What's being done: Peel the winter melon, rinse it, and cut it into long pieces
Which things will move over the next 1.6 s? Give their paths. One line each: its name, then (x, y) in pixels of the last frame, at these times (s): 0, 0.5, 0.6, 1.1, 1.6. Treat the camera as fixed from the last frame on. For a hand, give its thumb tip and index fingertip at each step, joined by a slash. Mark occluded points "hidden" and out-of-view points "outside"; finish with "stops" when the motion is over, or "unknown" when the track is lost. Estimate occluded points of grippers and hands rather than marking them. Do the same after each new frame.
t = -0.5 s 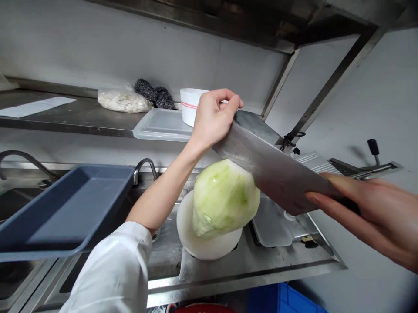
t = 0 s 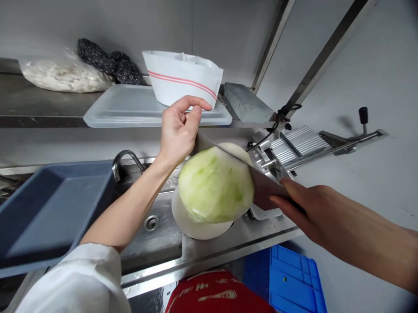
steel cleaver with black handle: (259, 183) (259, 201) (261, 208) (252, 225) hidden
left hand: (208, 101)/(208, 113) (201, 122)/(199, 130) (202, 123)/(200, 131) (190, 130)/(197, 138) (194, 148)/(194, 153)

